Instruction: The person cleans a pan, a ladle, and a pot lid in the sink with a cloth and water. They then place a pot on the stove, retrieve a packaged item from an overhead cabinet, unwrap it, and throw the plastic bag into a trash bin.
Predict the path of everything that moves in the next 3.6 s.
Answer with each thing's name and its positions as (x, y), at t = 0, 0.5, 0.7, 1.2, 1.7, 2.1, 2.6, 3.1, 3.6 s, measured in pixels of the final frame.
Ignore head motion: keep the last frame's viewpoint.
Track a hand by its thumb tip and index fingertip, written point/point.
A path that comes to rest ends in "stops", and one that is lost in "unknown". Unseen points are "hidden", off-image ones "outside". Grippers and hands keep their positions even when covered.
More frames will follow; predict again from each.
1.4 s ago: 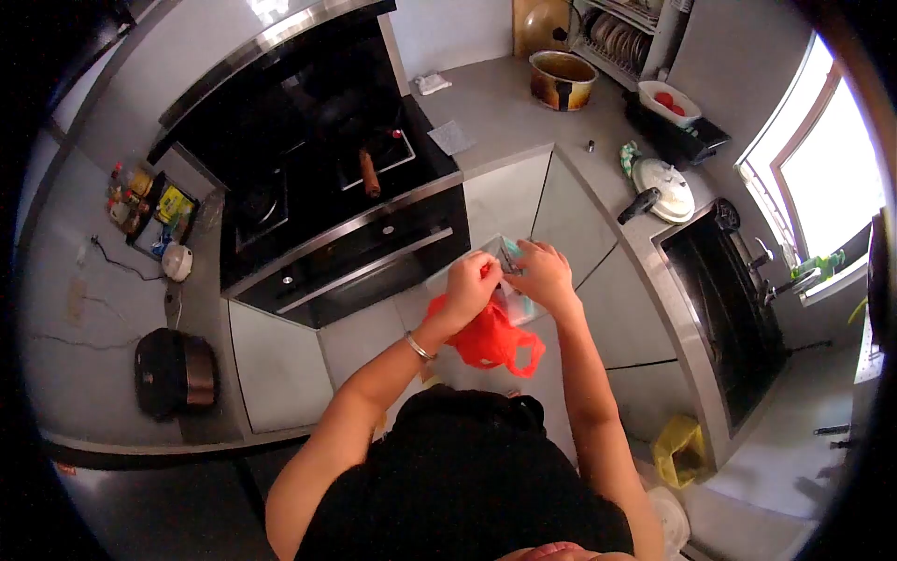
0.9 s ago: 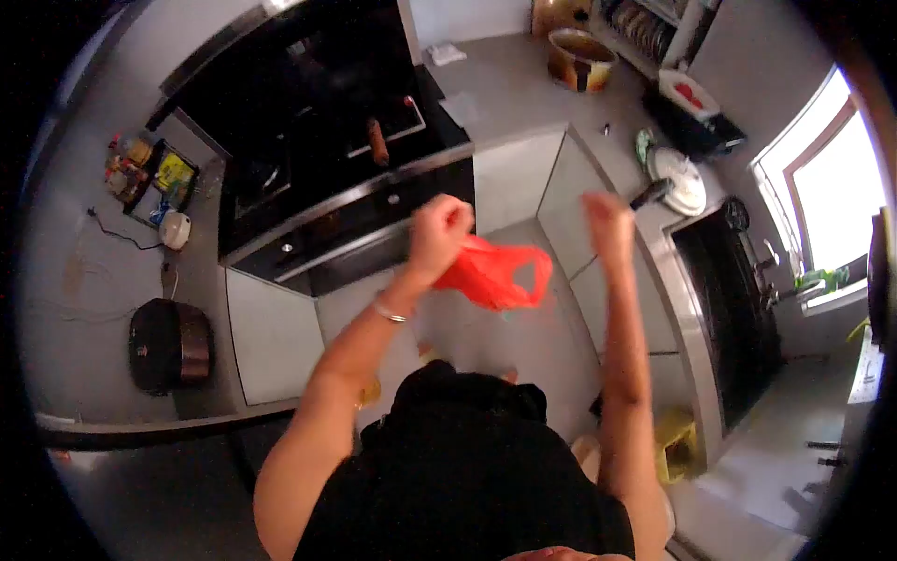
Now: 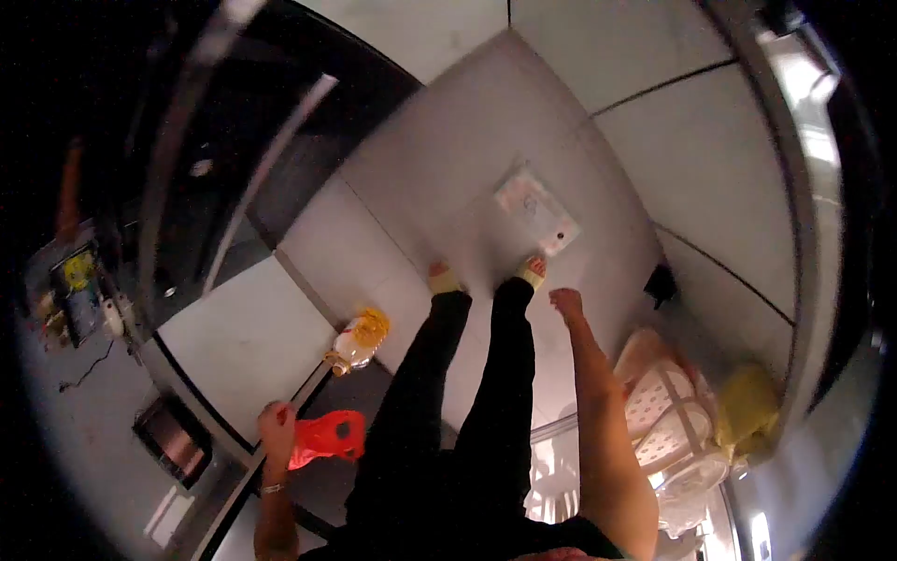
red plastic bag: (325, 438) (324, 397) (323, 403) (301, 448) (229, 470) (221, 420) (159, 433) (152, 430) (171, 415)
flat pastel plastic package: (537, 210) (540, 211) (538, 202) (553, 242) hidden hidden hidden hidden hidden
left hand: (287, 409)/(284, 411) (289, 371)/(287, 378) (287, 384)/(285, 388) (263, 438)/(262, 436) (195, 460)/(197, 455) (204, 426)/(201, 425) (168, 461)/(174, 460) (161, 454)/(165, 456) (176, 442)/(178, 438)
right hand: (549, 293)/(549, 295) (547, 240)/(562, 246) (549, 231)/(553, 234) (650, 346)/(656, 279) unknown

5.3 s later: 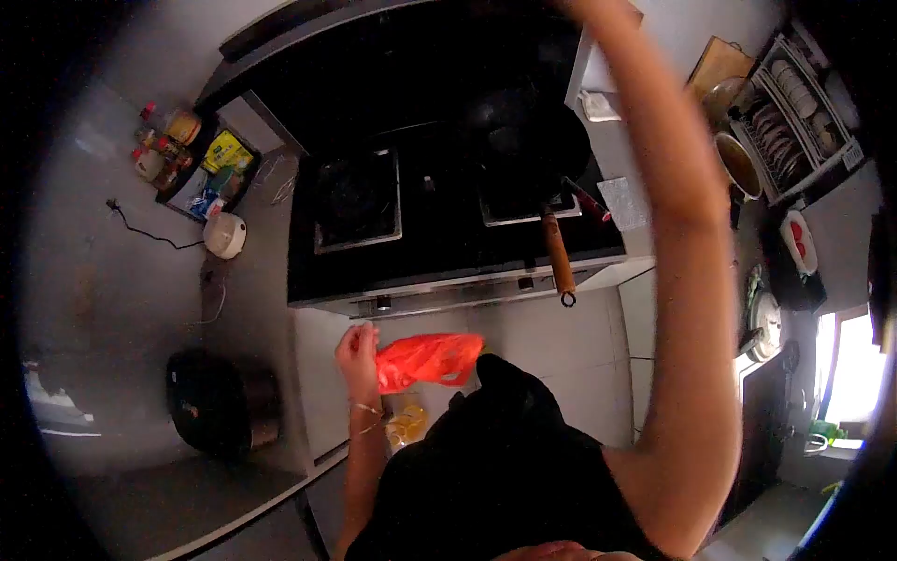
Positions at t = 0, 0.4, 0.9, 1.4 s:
red plastic bag: hidden (442, 395) (552, 433) (663, 536)

